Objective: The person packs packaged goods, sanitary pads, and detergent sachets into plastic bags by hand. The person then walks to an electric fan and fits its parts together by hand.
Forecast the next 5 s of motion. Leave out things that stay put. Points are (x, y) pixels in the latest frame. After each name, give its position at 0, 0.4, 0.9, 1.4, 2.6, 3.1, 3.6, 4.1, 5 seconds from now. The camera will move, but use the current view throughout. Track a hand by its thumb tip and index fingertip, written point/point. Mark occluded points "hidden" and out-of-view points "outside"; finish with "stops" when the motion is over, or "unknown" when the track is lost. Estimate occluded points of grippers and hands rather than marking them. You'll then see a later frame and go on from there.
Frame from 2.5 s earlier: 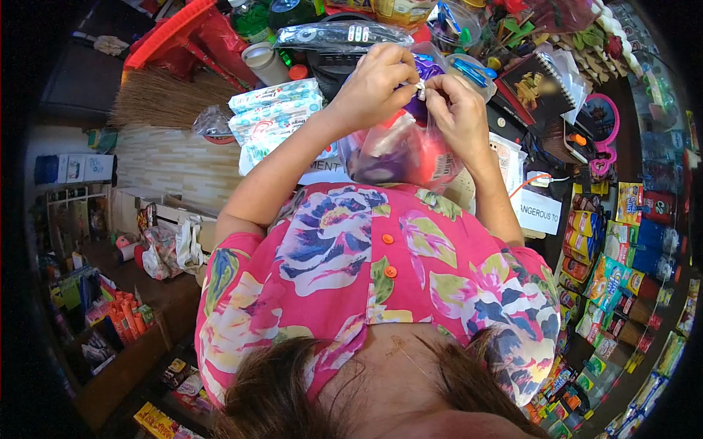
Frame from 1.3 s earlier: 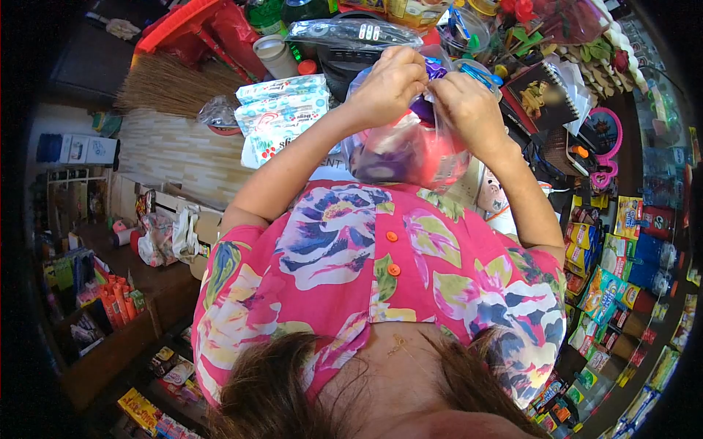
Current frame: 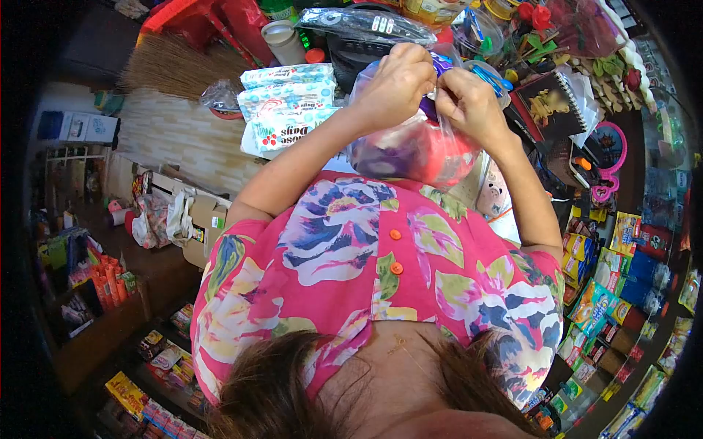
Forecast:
clear plastic bag: (412, 137) (415, 138) (417, 139) (419, 139) (428, 144) (440, 143) (441, 143) stops
purple sanitary pad pack: (438, 69) (440, 71) (440, 64) (445, 69) hidden (479, 119) (492, 107) (490, 103) (485, 95)
red Those Days pad pack: hidden hidden hidden hidden (405, 118) (433, 124) (432, 131) (432, 129) (428, 126)
purple sanitary pad pack: (384, 159) (389, 160) (388, 160) (391, 160) (408, 158) (430, 166) (428, 166) (430, 164) (424, 160)
red Those Days pad pack: (446, 156) (447, 156) (445, 157) (448, 157) (458, 159) (468, 172) (464, 169) stops
left hand: (431, 86)/(428, 82) (427, 84)/(427, 79) (430, 82)/(429, 76) (432, 87)/(430, 80) (465, 86)/(458, 76) (486, 104)/(485, 98) (482, 111)/(481, 104) (481, 106)/(485, 97) (471, 99)/(475, 94)
right hand: (443, 93)/(447, 91) (451, 90)/(450, 85) (440, 89)/(447, 87) (455, 90)/(455, 88) (457, 105)/(466, 102) (484, 115)/(490, 115) (487, 121)/(492, 121) (482, 113)/(491, 108) (476, 111)/(481, 108)

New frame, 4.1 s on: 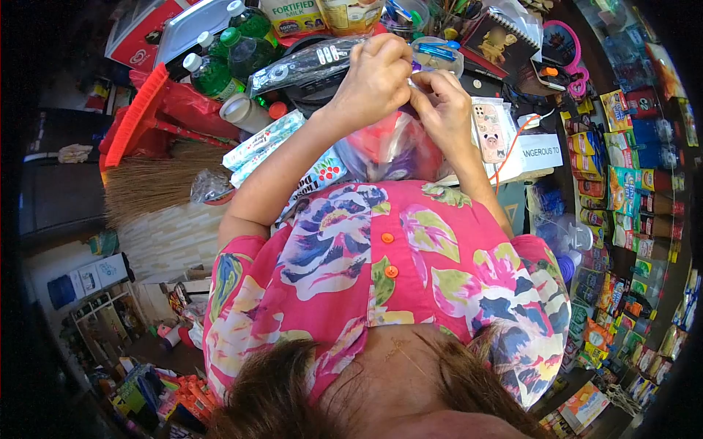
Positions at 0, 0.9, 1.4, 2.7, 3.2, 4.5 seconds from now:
clear plastic bag: (393, 137) (389, 135) (386, 137) (379, 139) (394, 136) (385, 146)
purple sanitary pad pack: (415, 75) (405, 71) hidden hidden (400, 74) (389, 67)
red Those Days pad pack: (376, 134) (373, 132) (367, 135) (366, 144) (366, 138) (377, 153)
left hand: (406, 85)/(405, 74) (395, 84)/(394, 77) (397, 86)/(395, 79) (393, 92)/(384, 82) (395, 87)/(389, 81) (390, 93)/(387, 85)
right hand: (412, 90)/(417, 81) (406, 90)/(409, 84) (404, 93)/(406, 89) (405, 76)/(408, 82) (405, 88)/(413, 85) (402, 88)/(407, 86)

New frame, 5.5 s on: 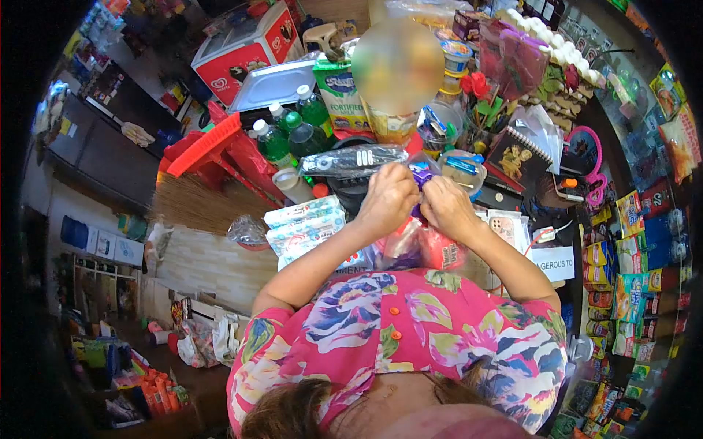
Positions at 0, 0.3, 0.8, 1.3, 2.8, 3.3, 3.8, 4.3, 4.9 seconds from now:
right hand: (424, 202)/(431, 195) (444, 180)/(449, 175) (431, 202)/(431, 197) (427, 199)/(431, 196) (428, 196)/(428, 193) (420, 201)/(424, 196) (428, 199)/(429, 195) (429, 196)/(429, 194) (427, 200)/(425, 199)

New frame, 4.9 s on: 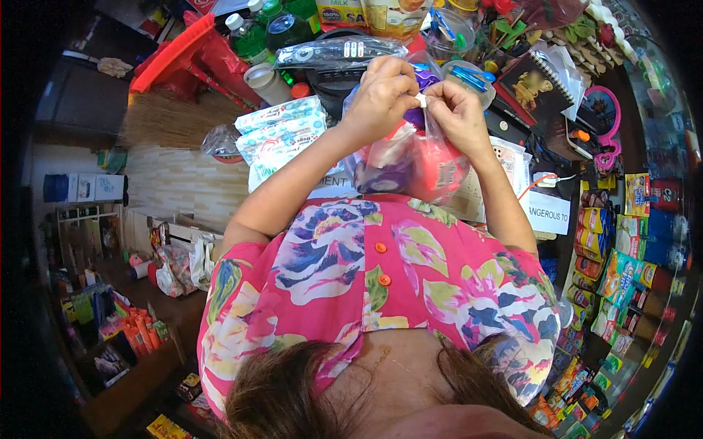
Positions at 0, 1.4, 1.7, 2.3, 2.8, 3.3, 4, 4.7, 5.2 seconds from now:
clear plastic bag: (409, 151) (406, 150) (406, 153) (388, 152) (387, 163) (381, 163) (387, 162) (390, 165) (395, 146)
purple sanitary pad pack: (424, 81) (421, 83) (422, 82) hidden hidden (417, 80) (421, 78) (413, 67) (419, 97)
red Those Days pad pack: (388, 145) (386, 145) (386, 147) (376, 151) (379, 153) (377, 149) (380, 151) (378, 159) (376, 140)
red Those Days pad pack: (438, 168) (436, 168) (434, 171) (422, 170) (416, 172) (413, 173) (421, 174) (420, 172) (426, 169)
left hand: (415, 103)/(409, 94) (408, 100)/(406, 93) (411, 102)/(411, 93) (420, 104)/(415, 99) (412, 111)/(411, 104) (409, 98)/(404, 92) (408, 113)/(410, 104) (407, 113)/(401, 105) (407, 83)/(411, 88)
right hand: (428, 103)/(425, 102) (449, 91)/(454, 90) (429, 107)/(435, 106) (427, 107)/(430, 107) (427, 115)/(428, 115) (422, 113)/(423, 113) (425, 111)/(429, 111) (424, 103)/(424, 103) (426, 107)/(428, 105)

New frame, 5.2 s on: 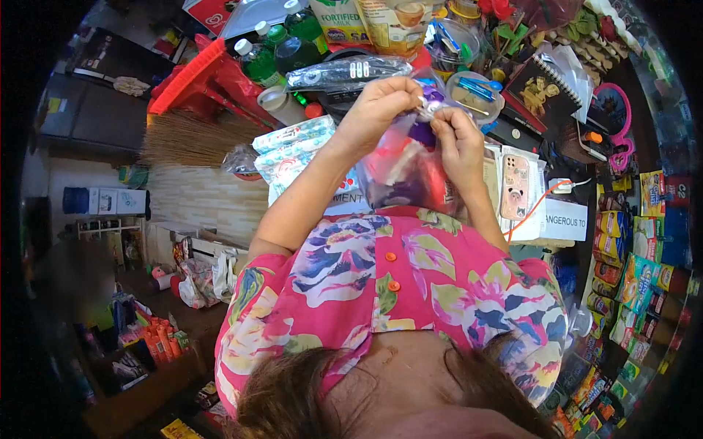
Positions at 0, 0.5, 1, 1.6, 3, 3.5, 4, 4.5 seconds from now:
clear plastic bag: (409, 162) (413, 166) (412, 159) (415, 160) (413, 180) (411, 165) (414, 165) (411, 157)
purple sanitary pad pack: (425, 115) (423, 112) (418, 115) (443, 103) (477, 197) stops
red Those Days pad pack: (390, 157) (396, 161) (382, 142) (391, 140) (381, 146) (551, 174) (471, 178) (471, 178)
purple sanitary pad pack: (395, 192) (396, 189) (390, 192) (395, 190) (395, 190) (395, 190) (395, 190) (398, 175)
left hand: (415, 101)/(420, 106) (401, 113)/(406, 103) (333, 82)/(342, 74) (360, 100)/(373, 87) (375, 119)/(392, 101) (372, 118)/(389, 104) (375, 125)/(388, 107) (374, 139)/(393, 121)
right hand: (436, 123)/(438, 121) (470, 138)/(472, 119) (511, 142)/(516, 134) (454, 104)/(466, 73) (386, 164)/(399, 127) (570, 172)/(590, 170) (536, 129)/(539, 128) (404, 193)/(395, 170)

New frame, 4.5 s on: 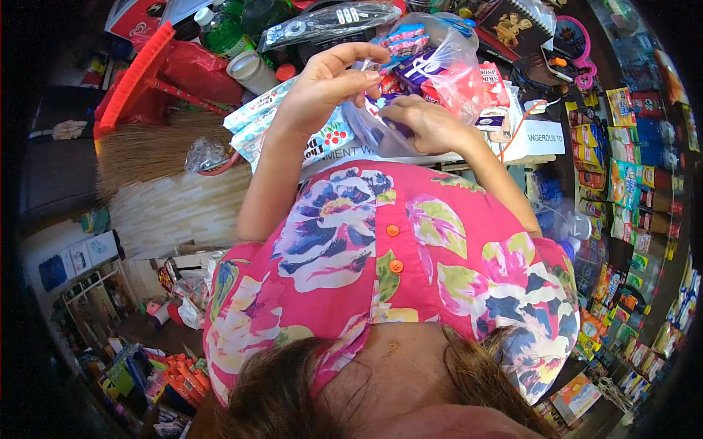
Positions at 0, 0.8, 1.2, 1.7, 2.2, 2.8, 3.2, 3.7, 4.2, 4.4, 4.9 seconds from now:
clear plastic bag: (415, 90) (436, 102) (441, 96) (435, 98) (430, 99) (411, 115) (405, 108) (402, 114) (441, 119) stops
purple sanitary pad pack: (392, 115) (527, 96) (523, 103) (485, 58) (506, 59) stops
red Those Days pad pack: (456, 90) (456, 90) (456, 90) (456, 90) (456, 90) (438, 110) (437, 117) (471, 80) (492, 80) (463, 79) (405, 76)
left hand: (373, 77)/(385, 57) (412, 40)/(420, 21) (385, 42)/(389, 19) (363, 60)/(366, 47) (373, 58)/(376, 40) (407, 82)/(421, 66) (414, 93)/(408, 55) (418, 102)/(426, 54) (467, 101)/(442, 24) (426, 65)/(429, 32) (367, 65)/(383, 53)
right hand: (397, 134)/(382, 113) (564, 116)/(552, 61) (541, 91)/(541, 76) (456, 47)/(482, 32) (436, 36)/(433, 31) (449, 121)/(429, 81) (443, 120)/(427, 99) (471, 105)/(475, 45) (514, 101)/(515, 76) (536, 109)/(525, 101) (488, 131)/(502, 120)

